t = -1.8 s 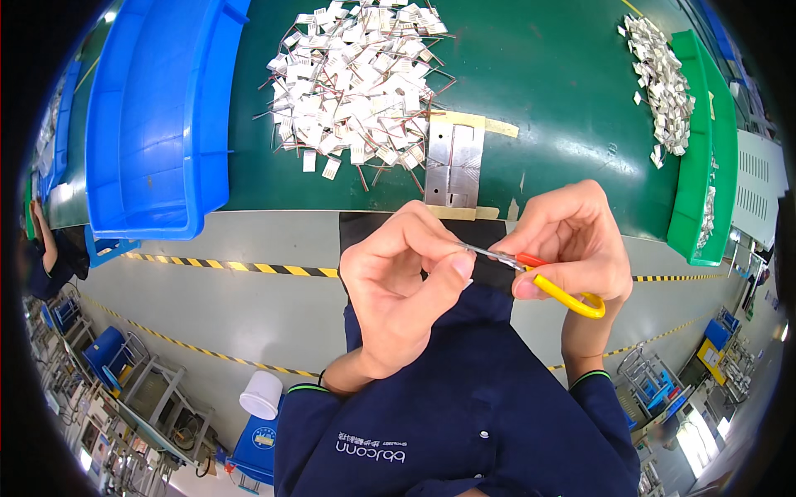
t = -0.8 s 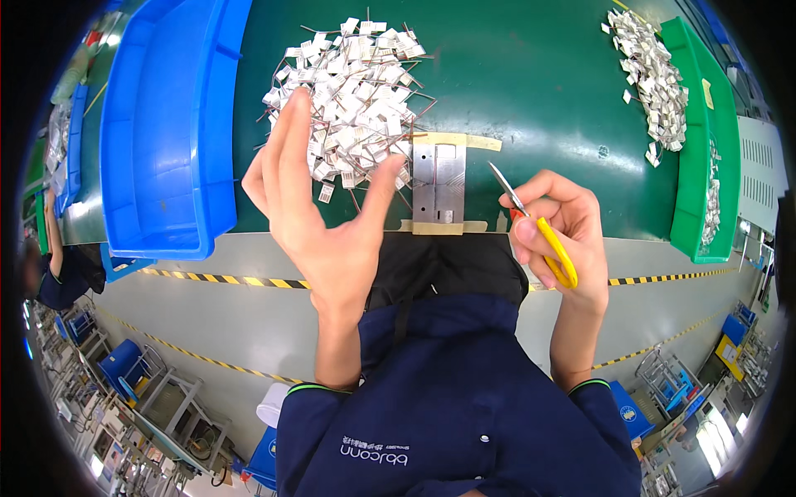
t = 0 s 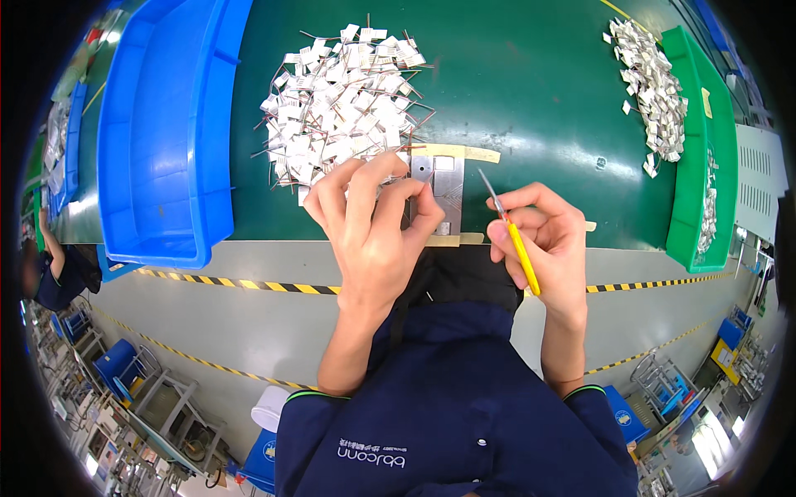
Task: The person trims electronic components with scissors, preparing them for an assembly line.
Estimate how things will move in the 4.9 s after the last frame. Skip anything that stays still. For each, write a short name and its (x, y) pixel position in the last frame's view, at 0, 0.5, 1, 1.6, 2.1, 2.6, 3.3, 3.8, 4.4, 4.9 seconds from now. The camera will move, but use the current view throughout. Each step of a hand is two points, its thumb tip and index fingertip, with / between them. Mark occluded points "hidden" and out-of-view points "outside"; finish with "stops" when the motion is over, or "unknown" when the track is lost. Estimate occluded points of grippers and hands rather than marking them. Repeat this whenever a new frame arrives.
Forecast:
scissors with yellow and orange handles: (510, 230) (505, 189) (498, 225) (513, 228) (510, 239) (507, 254) (509, 250) (504, 257) (505, 249) (492, 257)
white connector with short wires: (443, 164) (468, 199) (468, 247) (462, 228) (465, 246) (466, 265) (466, 260) (464, 268) (463, 258) (457, 267)
left hand: (415, 196)/(414, 189) (424, 231)/(427, 225) (449, 254)/(458, 239) (450, 241)/(445, 220) (449, 241)/(450, 226) (454, 256)/(452, 241) (450, 258)/(454, 242) (450, 260)/(451, 245) (451, 259)/(450, 242) (442, 257)/(443, 250)
right hand: (497, 227)/(498, 209) (484, 200)/(496, 162) (480, 247)/(472, 208) (474, 239)/(497, 189) (469, 255)/(494, 200) (469, 276)/(487, 216) (471, 271)/(488, 213) (472, 280)/(488, 223) (471, 276)/(483, 216) (470, 279)/(473, 223)

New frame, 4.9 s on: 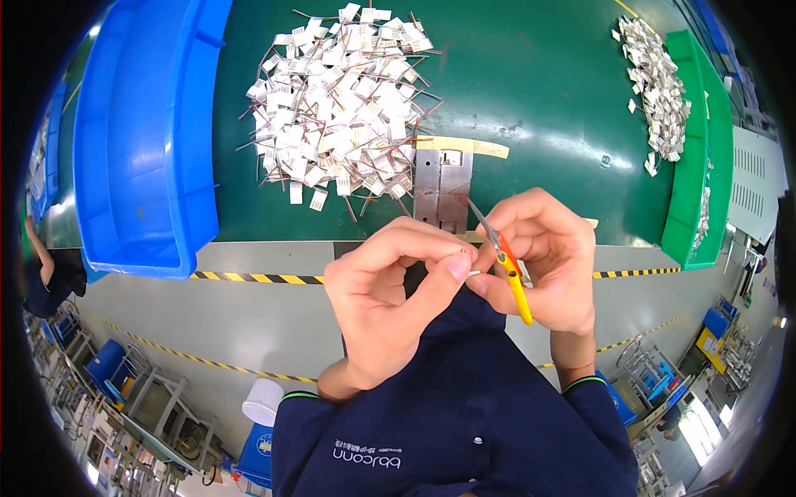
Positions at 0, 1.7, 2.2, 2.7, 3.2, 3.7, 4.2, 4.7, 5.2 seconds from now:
scissors with yellow and orange handles: (504, 258) (536, 269) (637, 150) (636, 106) (691, 144) (559, 224) (500, 197) (483, 161) (478, 143)
white connector with short wires: (473, 272) (452, 298) (384, 261) (281, 116) hidden hidden hidden hidden hidden
white connector with short wires: hidden hidden hidden hidden (675, 142) (541, 254) (472, 208) (447, 163) (446, 162)
left hand: (453, 260)/(455, 252) (454, 277)/(443, 282) (368, 242)/(368, 249) (283, 137)/(277, 133) (436, 170)/(426, 183) (513, 262)/(509, 258) (453, 233)/(452, 224) (433, 199)/(432, 196) (437, 205)/(433, 206)
right hand: (479, 280)/(485, 223) (532, 268)/(507, 243) (627, 153)/(637, 129) (630, 109)/(644, 86) (695, 156)/(686, 119) (553, 249)/(544, 184) (490, 209)/(496, 149) (465, 169)/(482, 113) (463, 163)/(482, 97)

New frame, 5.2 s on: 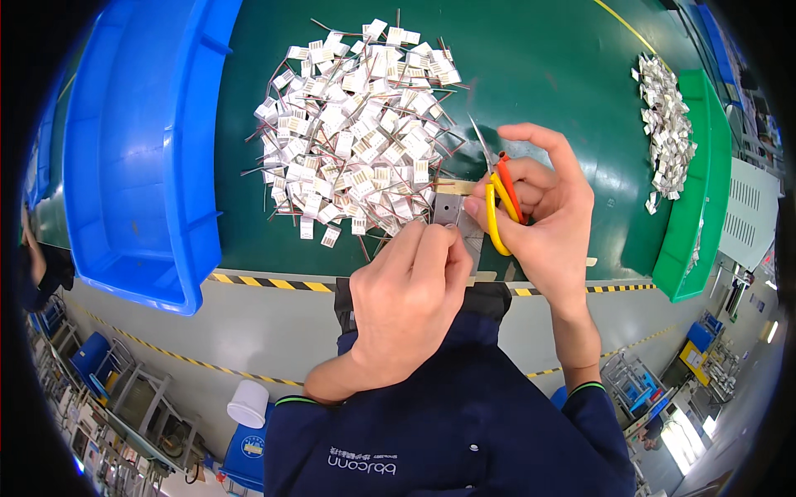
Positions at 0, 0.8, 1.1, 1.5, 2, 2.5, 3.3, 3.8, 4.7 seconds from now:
scissors with yellow and orange handles: (496, 184) (529, 255) (516, 256) (511, 252) (512, 253) (524, 258) (513, 262) (523, 261) (531, 270)
white connector with short wires: hidden hidden hidden hidden (466, 268) (486, 262) (488, 293) (490, 292) (484, 265)
left hand: (449, 241)/(447, 245) (454, 258)/(441, 269) (453, 259)/(438, 271) (454, 262)/(438, 273) (465, 275)/(452, 286) (480, 269)/(470, 258) (485, 284)/(489, 272) (453, 255)/(457, 239) (470, 273)/(469, 255)
right hand: (479, 203)/(505, 136) (524, 259)/(518, 236) (514, 254)/(504, 249) (509, 252)/(497, 246) (512, 254)/(503, 241) (490, 275)/(507, 226) (496, 285)/(500, 227) (501, 282)/(510, 223) (493, 277)/(538, 221)

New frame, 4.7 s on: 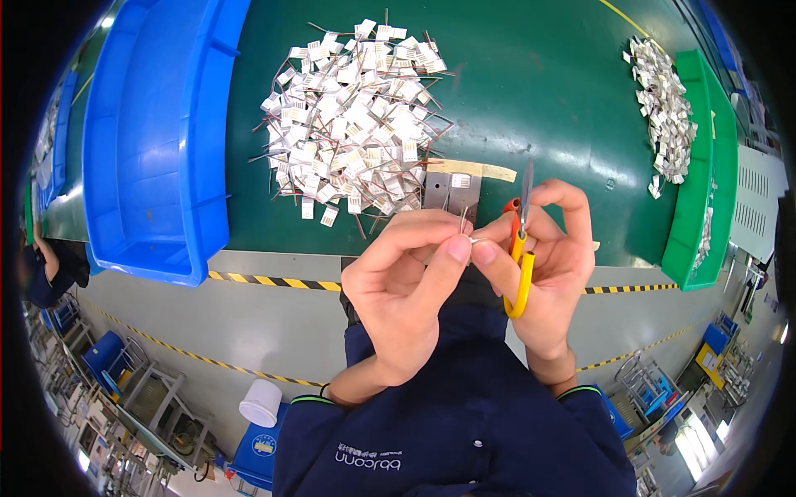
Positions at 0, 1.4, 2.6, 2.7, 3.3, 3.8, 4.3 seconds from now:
scissors with yellow and orange handles: (520, 244) (523, 290) (515, 281) (530, 273) (529, 275) (566, 267) (546, 260)
white connector with short wires: (471, 239) (458, 299) (450, 294) (450, 295) (490, 294) (528, 274) (501, 267)
left hand: (457, 246)/(455, 228) (453, 280)/(445, 282) (447, 275)/(439, 276) (447, 273)/(440, 278) (474, 278)/(478, 275) (516, 281)/(516, 269) (493, 263)/(492, 256)
right hand: (481, 251)/(525, 195) (513, 294)/(503, 279) (515, 291)/(503, 269) (521, 284)/(512, 261) (501, 303)/(520, 243) (542, 284)/(558, 234) (509, 282)/(547, 214)

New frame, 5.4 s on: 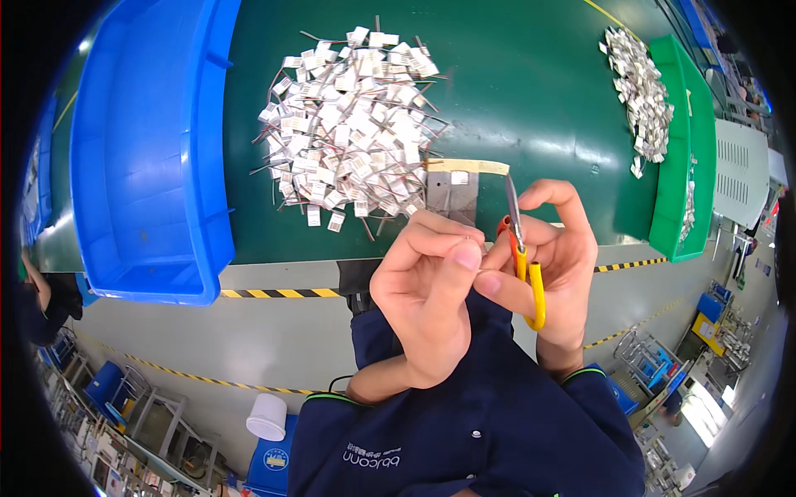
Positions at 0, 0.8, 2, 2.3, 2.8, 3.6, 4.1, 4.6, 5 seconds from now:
scissors with yellow and orange handles: (521, 256) (523, 260) (531, 238) (518, 202) (533, 190) (518, 220) (509, 240) (503, 256) (524, 278)
white connector with short wires: (459, 178) (459, 178) (458, 179) (475, 201) (490, 204) (470, 234) (469, 254) (471, 272) (471, 296)
left hand: (462, 249)/(464, 255) (467, 258)/(462, 257) (436, 207)/(440, 201) (446, 227)/(452, 223) (441, 242)/(432, 229) (458, 245)/(455, 231) (460, 245)/(455, 234) (461, 252)/(457, 254) (468, 271)/(461, 274)
right hand: (481, 285)/(519, 200) (481, 288)/(519, 207) (510, 241)/(525, 206) (508, 201)/(530, 163) (503, 203)/(522, 158) (483, 239)/(513, 181) (476, 265)/(514, 196) (480, 277)/(504, 207) (524, 281)/(508, 265)

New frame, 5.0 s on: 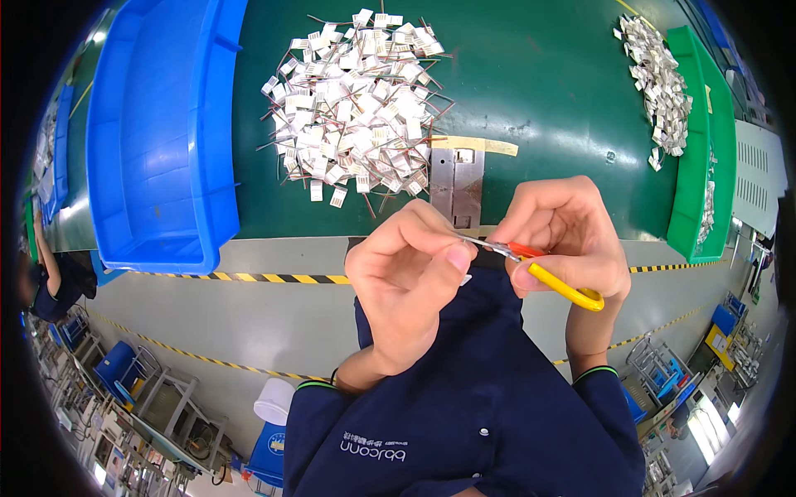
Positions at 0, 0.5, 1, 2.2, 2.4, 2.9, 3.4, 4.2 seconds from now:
scissors with yellow and orange handles: (525, 262) (527, 268) (519, 270) (652, 131) (665, 101) (659, 102) (675, 133) (567, 170)
white connector with short wires: (465, 277) (466, 279) (460, 278) (332, 220) (335, 200) (291, 164) hidden hidden
wire with white connectors at both ends: hidden hidden hidden hidden hidden hidden (649, 125) (500, 185)
left hand: (462, 249)/(455, 252) (466, 254)/(452, 262) (461, 254)/(450, 260) (314, 196)/(312, 217) (309, 185)/(310, 199) (288, 181)/(291, 181) (302, 157)/(289, 148) (324, 150)/(302, 136)
right hand: (525, 265)/(508, 247) (523, 269)/(505, 252) (521, 273)/(500, 251) (639, 128)/(647, 115) (656, 106)/(676, 93) (656, 101)/(673, 84) (665, 117)/(687, 103) (542, 168)/(572, 116)

